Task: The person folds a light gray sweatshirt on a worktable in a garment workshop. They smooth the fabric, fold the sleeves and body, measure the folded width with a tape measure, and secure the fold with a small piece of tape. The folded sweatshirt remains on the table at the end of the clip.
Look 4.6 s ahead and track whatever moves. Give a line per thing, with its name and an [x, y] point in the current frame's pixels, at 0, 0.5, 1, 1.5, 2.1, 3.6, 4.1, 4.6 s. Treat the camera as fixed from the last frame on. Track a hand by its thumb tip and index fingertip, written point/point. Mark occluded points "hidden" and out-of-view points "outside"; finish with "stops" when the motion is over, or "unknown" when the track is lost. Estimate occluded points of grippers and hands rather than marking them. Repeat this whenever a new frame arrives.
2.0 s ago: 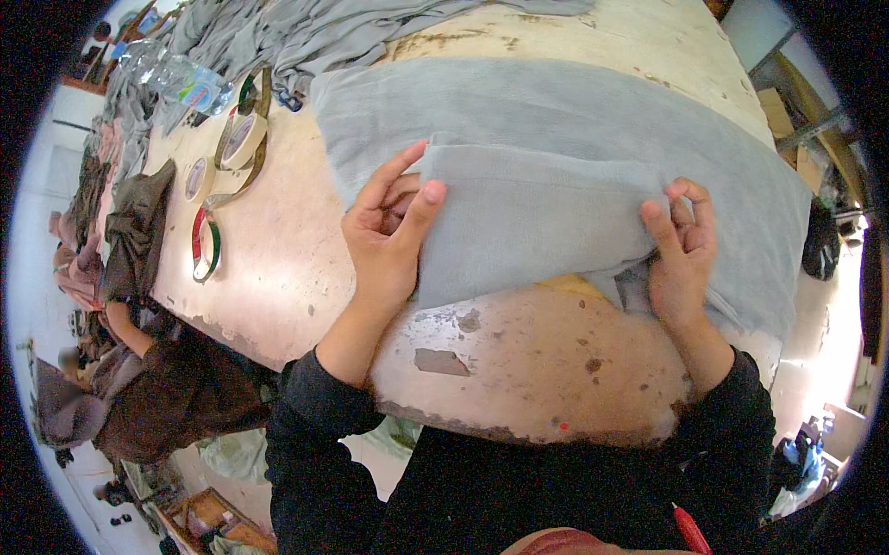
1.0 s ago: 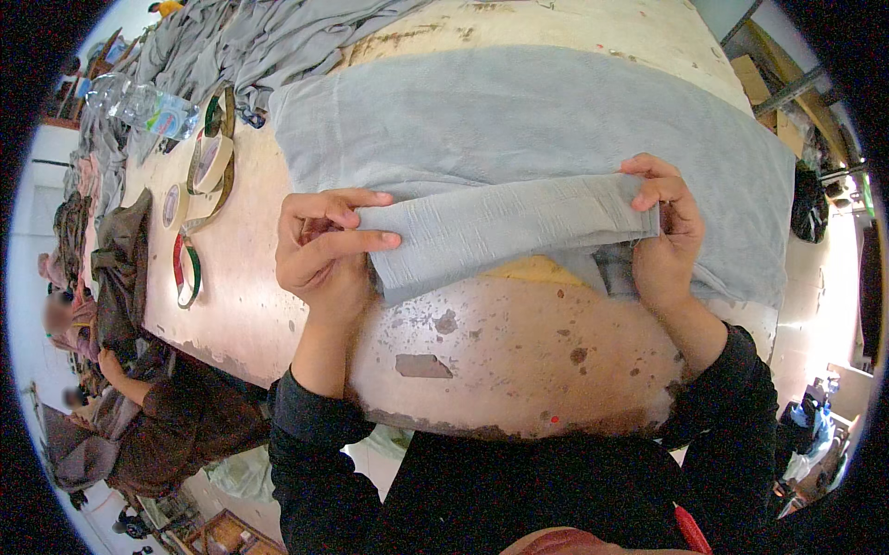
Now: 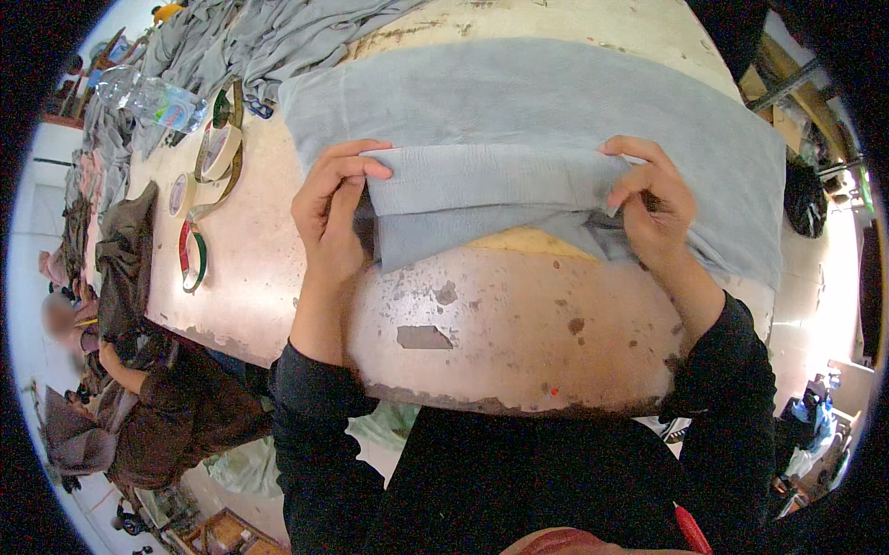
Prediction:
light gray sweatshirt: [528, 139] [570, 140] [581, 133] [582, 132] [575, 133] [592, 139] [584, 139] [575, 137]
left hand: [360, 172]/[382, 170] [456, 180]/[444, 134] [457, 181]/[450, 135] [452, 186]/[445, 137] [447, 183]/[445, 135] [432, 179]/[418, 121] stops
right hand: [613, 193]/[614, 198] [653, 180]/[667, 151] [635, 200]/[649, 160] [639, 202]/[647, 159] [639, 205]/[643, 158] [628, 207]/[639, 159] stops

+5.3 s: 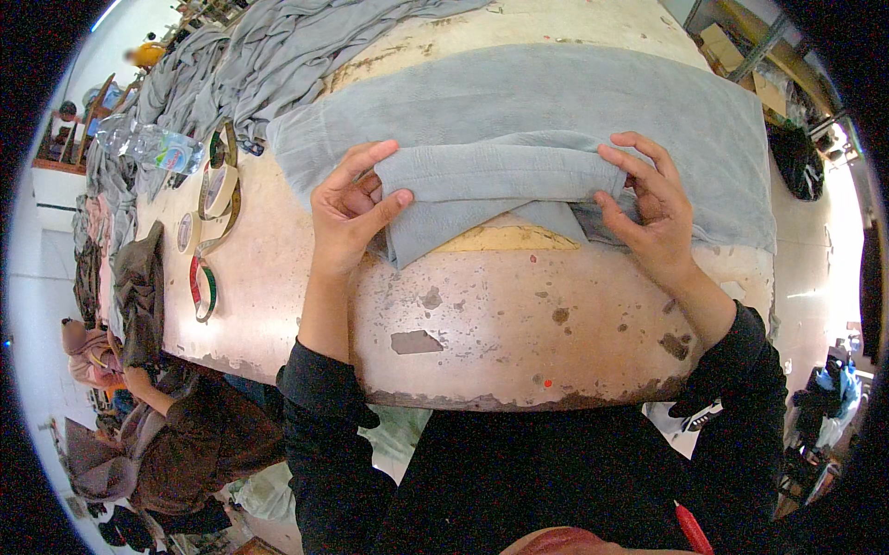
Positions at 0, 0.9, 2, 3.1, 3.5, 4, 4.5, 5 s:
light gray sweatshirt: [525, 133] [526, 135] [513, 147] [520, 142] stops
multicolored tape measure: [211, 246] [211, 246] [211, 246] [171, 187] hidden [541, 416] [508, 264] [497, 230]
left hand: [408, 197]/[392, 145] [411, 202]/[392, 140] [407, 210]/[397, 162] [120, 61]/[150, 39] unknown
right hand: [599, 200]/[601, 150] [606, 200]/[608, 143] [608, 198]/[608, 166] [638, 141]/[635, 133] unknown

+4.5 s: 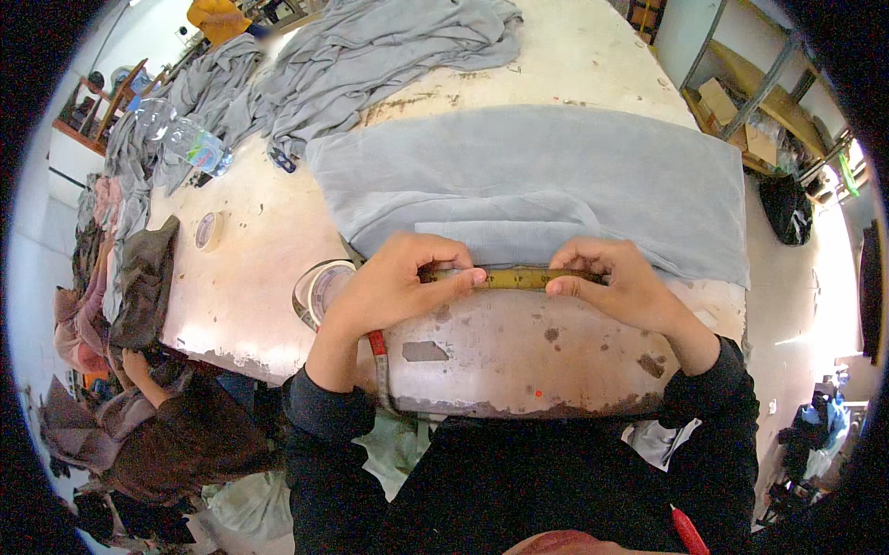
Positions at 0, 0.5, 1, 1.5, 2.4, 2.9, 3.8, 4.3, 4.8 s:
multicolored tape measure: [514, 279] [505, 266] [505, 267] [508, 268] [511, 275] [470, 287] [305, 293] [296, 302] [296, 302]
left hand: [482, 275]/[463, 284] [462, 272]/[460, 252] [455, 265]/[461, 241] [451, 261]/[454, 245] [452, 275]/[456, 261] [445, 380]/[450, 376] [383, 222]/[363, 230] [469, 208]/[452, 202] [469, 233]/[461, 189]
right hand: [550, 297]/[556, 286] [578, 285]/[578, 266] [587, 282]/[578, 265] [590, 285]/[580, 269] [602, 284]/[580, 263] [570, 346]/[549, 335] [615, 239]/[625, 245] [618, 224]/[621, 235] [620, 230]/[610, 212]

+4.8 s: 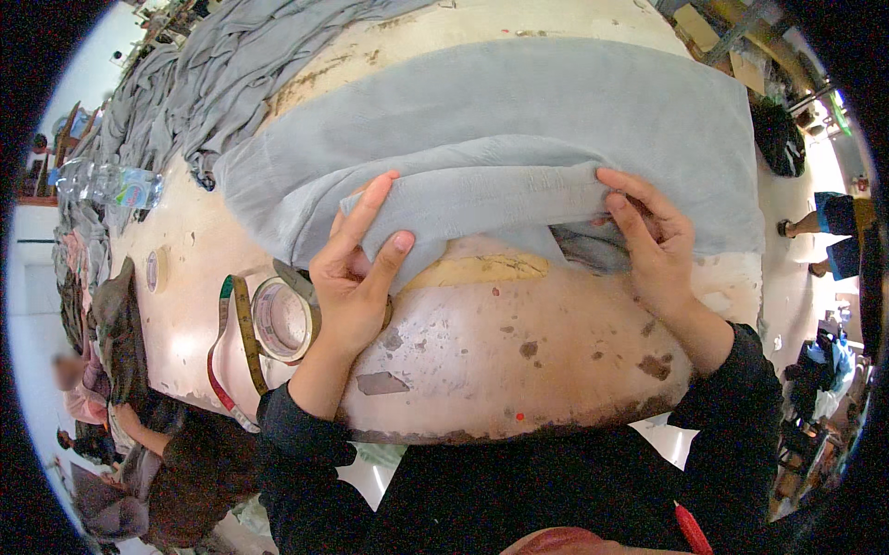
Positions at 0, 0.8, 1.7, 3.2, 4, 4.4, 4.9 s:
light gray sweatshirt: [500, 146] [479, 155] [483, 168] stops
multicolored tape measure: [243, 340] [243, 340] [243, 340] [281, 344] [270, 338] stops
large masking tape roll: [282, 319] [282, 319] [282, 319] [277, 284] [400, 378] [412, 380] [415, 384]
left hand: [407, 234]/[386, 178] [395, 229]/[369, 169] [352, 234]/[325, 210] [223, 293]/[240, 275] [433, 432]/[388, 325] [443, 435]/[474, 359] [489, 416]/[482, 361]
right hand: [612, 201]/[596, 176] [607, 227]/[602, 193] [636, 219]/[641, 207] [287, 362]/[269, 313] [490, 419]/[464, 389] [475, 394]/[440, 372] [474, 408]/[465, 399]

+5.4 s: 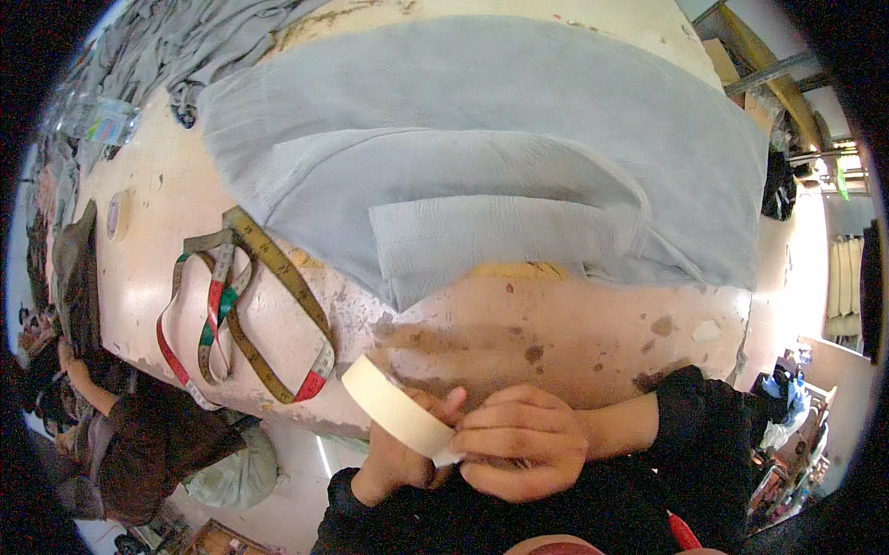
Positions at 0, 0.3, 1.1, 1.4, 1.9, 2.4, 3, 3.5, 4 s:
light gray sweatshirt: [500, 150] [500, 150] [500, 150] [500, 150] [500, 150] [500, 150] [500, 150] [553, 142] [545, 147]
large masking tape roll: [399, 408] [397, 414] [380, 394] [416, 391] [399, 460] [352, 433] [196, 220] stops
small piece of masking tape: hidden hidden hidden hidden hidden [531, 484] hidden hidden [710, 194]
left hand: [459, 446]/[457, 387] [459, 460]/[471, 412] [417, 412]/[416, 394] [433, 414]/[441, 395] [422, 467]/[418, 460] [355, 468]/[369, 446] [462, 340]/[493, 313] [443, 189]/[451, 184] [437, 207]/[450, 178]
right hand: [476, 474]/[460, 467] [482, 469]/[459, 452] [472, 462]/[440, 448] [469, 412]/[455, 395] [432, 485]/[429, 482] [543, 479]/[528, 467] [609, 312]/[642, 282] [624, 215]/[700, 143] [638, 224]/[709, 178]

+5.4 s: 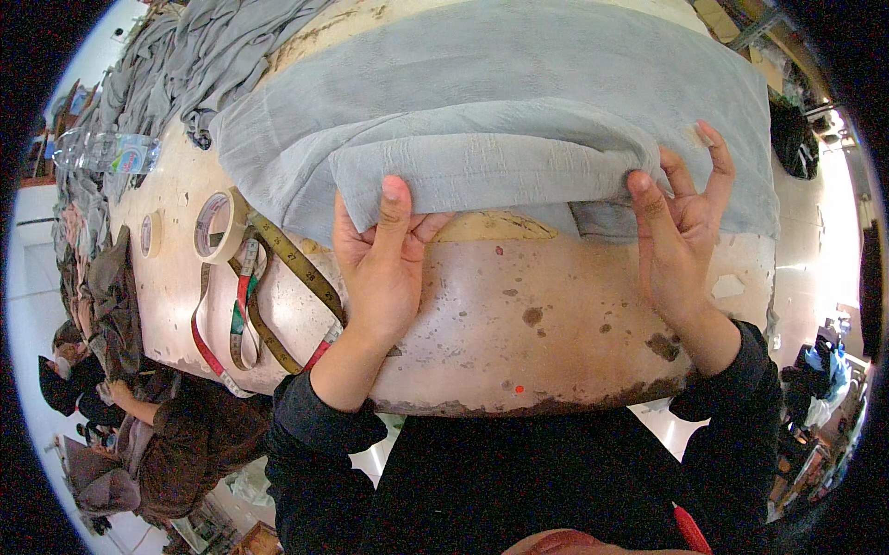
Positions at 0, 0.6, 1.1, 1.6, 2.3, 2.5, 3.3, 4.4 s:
light gray sweatshirt: [500, 118] [488, 121] [489, 123] [497, 122] [495, 123] [498, 121] [501, 111] [527, 170]
small piece of masking tape: [702, 136] [702, 137] [703, 140] [649, 163] [545, 201] [528, 198] [550, 198] [550, 198]
left hand: [384, 187]/[383, 151] [439, 197]/[397, 156] [457, 200]/[395, 157] [474, 216]/[396, 159] [482, 215]/[391, 156] [486, 223]/[390, 154] [504, 224]/[438, 145] [414, 383]/[384, 382]
right hand: [640, 180]/[698, 125] [635, 177]/[698, 126] [633, 184]/[701, 130] [661, 169]/[653, 147] [572, 201]/[560, 187] [547, 201]/[543, 148] [508, 59]/[502, 120] [594, 248]/[561, 261]

